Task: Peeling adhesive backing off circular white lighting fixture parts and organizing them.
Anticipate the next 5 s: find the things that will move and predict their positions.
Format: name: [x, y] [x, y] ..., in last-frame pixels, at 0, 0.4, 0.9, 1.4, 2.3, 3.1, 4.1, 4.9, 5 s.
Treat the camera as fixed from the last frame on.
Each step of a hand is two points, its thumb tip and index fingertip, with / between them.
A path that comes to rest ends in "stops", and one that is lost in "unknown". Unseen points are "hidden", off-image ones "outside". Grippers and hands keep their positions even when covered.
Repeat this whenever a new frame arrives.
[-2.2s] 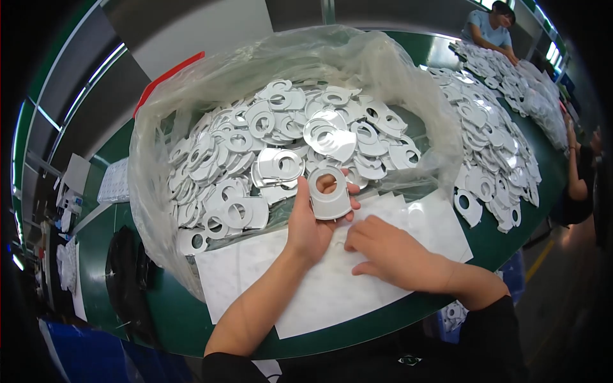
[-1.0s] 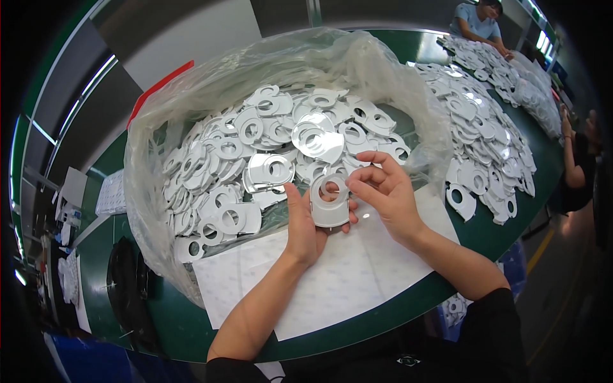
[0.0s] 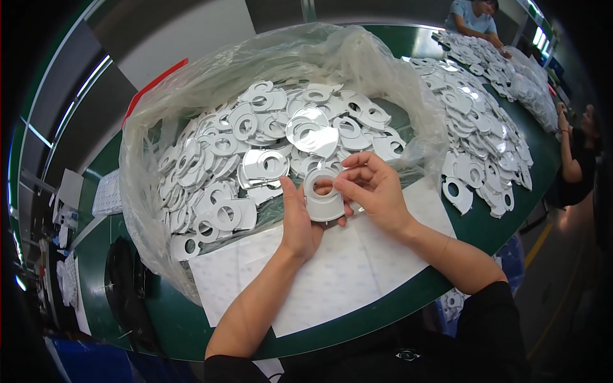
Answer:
white plastic fixture part: [324, 195] [324, 196] [324, 197] [330, 199] [334, 205] [356, 169] hidden hidden hidden
stack of adhesive sheets: [326, 267] [326, 267] [326, 267] [326, 267] [326, 267] [326, 267] [331, 254] [297, 271] [299, 276]
left hand: [277, 174]/[334, 184] [316, 180]/[336, 186] [323, 190]/[332, 183] [330, 197]/[342, 185] [290, 175]/[345, 195] [297, 170]/[342, 176] [361, 234]/[349, 194] [212, 287]/[194, 267] [239, 303]/[223, 278]
right hand: [340, 182]/[344, 167] [339, 183]/[343, 169] [349, 193]/[345, 174] [346, 183]/[346, 181] [347, 205]/[366, 191] [385, 145]/[385, 151] [405, 171]/[402, 158] [387, 245]/[396, 208] [386, 244]/[400, 202]

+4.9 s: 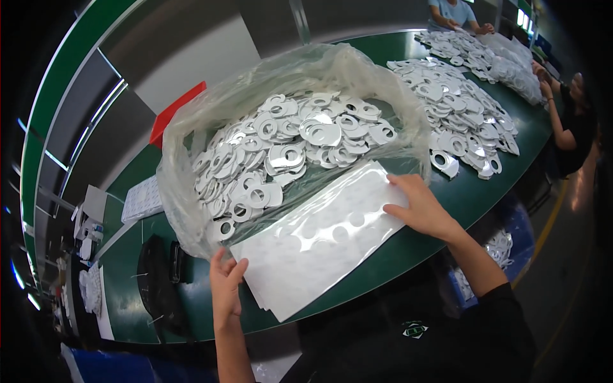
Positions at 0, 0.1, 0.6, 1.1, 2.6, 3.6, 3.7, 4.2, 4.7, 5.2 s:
stack of adhesive sheets: [318, 239] [320, 243] [345, 247] [355, 253] [337, 218] [335, 223] stops
pile of white fixture parts: [284, 149] [284, 149] [284, 149] [284, 149] [284, 149] [282, 147] [286, 147] [279, 149] [281, 164] [281, 159]
left hand: [245, 262]/[227, 250] [269, 272]/[254, 255] [274, 289]/[270, 279] [273, 278]/[281, 277] [308, 249]/[288, 212] [213, 160]/[196, 161] [216, 155]/[202, 162] [250, 132]/[243, 132] [231, 122]/[223, 130] [260, 110]/[260, 116]
right hand: [390, 209]/[392, 179] [389, 209]/[394, 173] [415, 211]/[411, 202] [396, 175]/[389, 161] [404, 188]/[401, 167] [370, 144]/[356, 108] [365, 147]/[347, 111] [313, 149]/[287, 127] [286, 101]/[295, 99] [273, 108]/[277, 110]

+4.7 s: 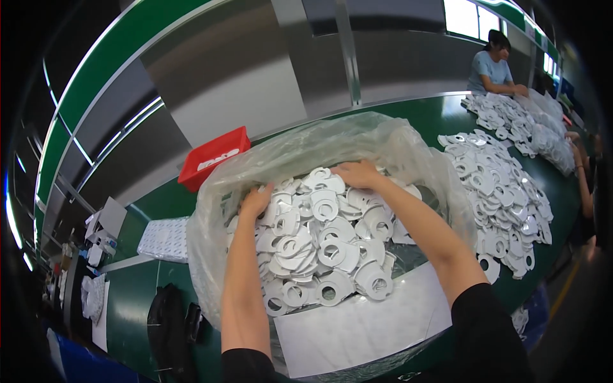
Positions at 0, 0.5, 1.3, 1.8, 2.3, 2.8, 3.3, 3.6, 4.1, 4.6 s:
pile of white fixture parts: [319, 237] [323, 243] [321, 246] [332, 254] [332, 240] stops
white plastic fixture part: hidden hidden hidden hidden hidden [310, 261] [302, 274] [342, 299] [375, 294] [364, 292]
left hand: [271, 181]/[261, 185] [307, 184]/[305, 186] [282, 259]/[256, 243] [366, 318]/[376, 281] [334, 249]/[331, 227] [318, 291]/[309, 268] [304, 279]/[295, 275] [317, 281]/[343, 287] [370, 295]/[373, 277] [339, 280]/[373, 277]
right hand: [333, 170]/[342, 167] [321, 182]/[325, 181] [357, 202]/[357, 192] [401, 298]/[373, 266] [390, 234]/[373, 228] [378, 337]/[370, 318] [360, 356]/[354, 343] [361, 356]/[355, 344] [368, 361]/[363, 355] outside

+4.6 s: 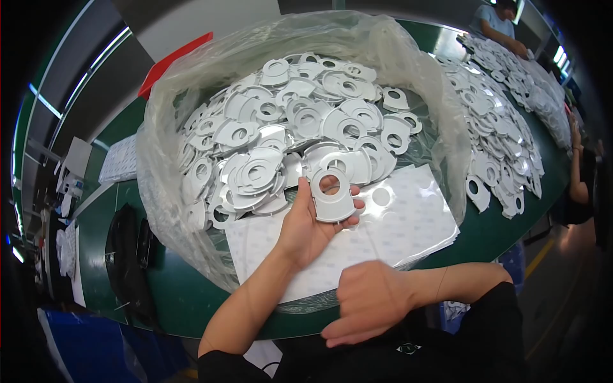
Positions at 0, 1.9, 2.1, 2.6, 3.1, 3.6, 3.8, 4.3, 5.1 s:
white plastic fixture part: [331, 195] [330, 199] [330, 199] [339, 207] [341, 213] [378, 134] [487, 80] hidden hidden
white plastic fixture part: hidden hidden hidden hidden hidden hidden [266, 162] [265, 160] [316, 187]
left hand: [301, 179]/[343, 177] [299, 182]/[339, 183] [299, 182]/[339, 183] [308, 185]/[356, 193] [300, 181]/[354, 205] [319, 184]/[333, 169] [278, 172]/[259, 155] [262, 175]/[246, 149] [288, 181]/[305, 181]
right hand: [335, 329]/[326, 319] [356, 194]/[348, 180] [358, 190]/[350, 175] [352, 184]/[354, 186] [348, 209]/[370, 190] [415, 127]/[410, 129] [473, 105]/[467, 101] [324, 265]/[314, 239] [331, 268]/[331, 254]

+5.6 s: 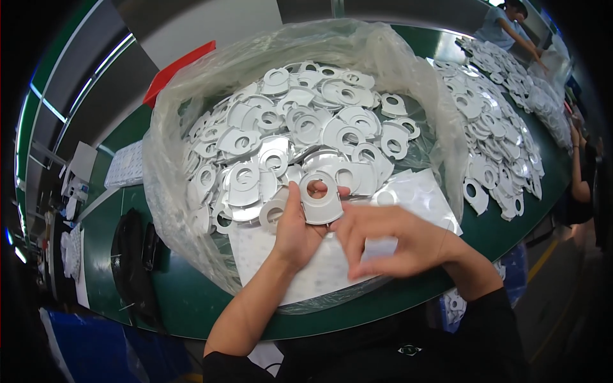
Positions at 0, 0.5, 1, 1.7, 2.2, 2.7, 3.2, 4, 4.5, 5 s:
white plastic fixture part: [321, 198] [327, 202] [326, 203] [326, 204] [326, 204] [325, 204] [325, 205] [334, 209] [341, 215] [342, 183]
left hand: [288, 183]/[326, 184] [298, 182]/[343, 191] [319, 190]/[336, 188] [291, 182]/[341, 193] [290, 183]/[340, 193] [289, 182]/[340, 192] [326, 198]/[339, 192] [336, 207]/[345, 196] [299, 188]/[350, 206] [298, 179]/[334, 179]
right hand: [355, 270]/[358, 261] [343, 189]/[345, 189] [353, 177]/[351, 177] [343, 192]/[344, 193] [342, 191]/[343, 193] [343, 193]/[342, 193] [341, 195]/[341, 193] [348, 190]/[349, 191] [340, 208]/[368, 195] [370, 162]/[369, 161]

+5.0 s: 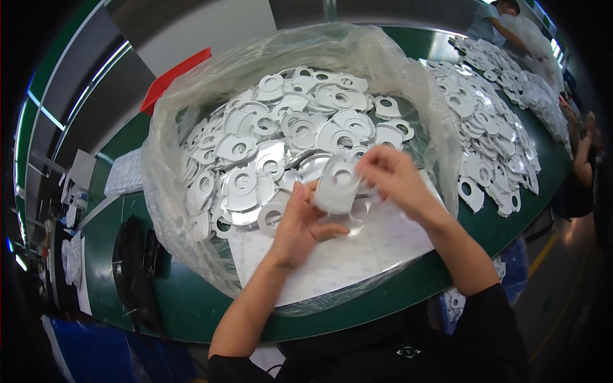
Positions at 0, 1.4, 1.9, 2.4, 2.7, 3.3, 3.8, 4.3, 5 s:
white plastic fixture part: hidden [270, 197] [272, 190] [297, 202] [313, 210] [326, 211] [327, 211] [325, 211] [330, 215]
left hand: [295, 181]/[331, 181] [243, 186]/[270, 180] [251, 186]/[277, 174] [272, 190]/[303, 173] [283, 195]/[314, 196] [296, 193]/[337, 197] [296, 192]/[335, 198] [300, 192]/[335, 198] [333, 209]/[346, 202]
right hand: [366, 163]/[365, 163] [312, 238]/[309, 226] [311, 240]/[311, 230] [340, 178]/[341, 179] [341, 175]/[341, 175] [339, 198]/[342, 200] [339, 200]/[343, 202] [339, 202]/[341, 203] [343, 196]/[343, 195]

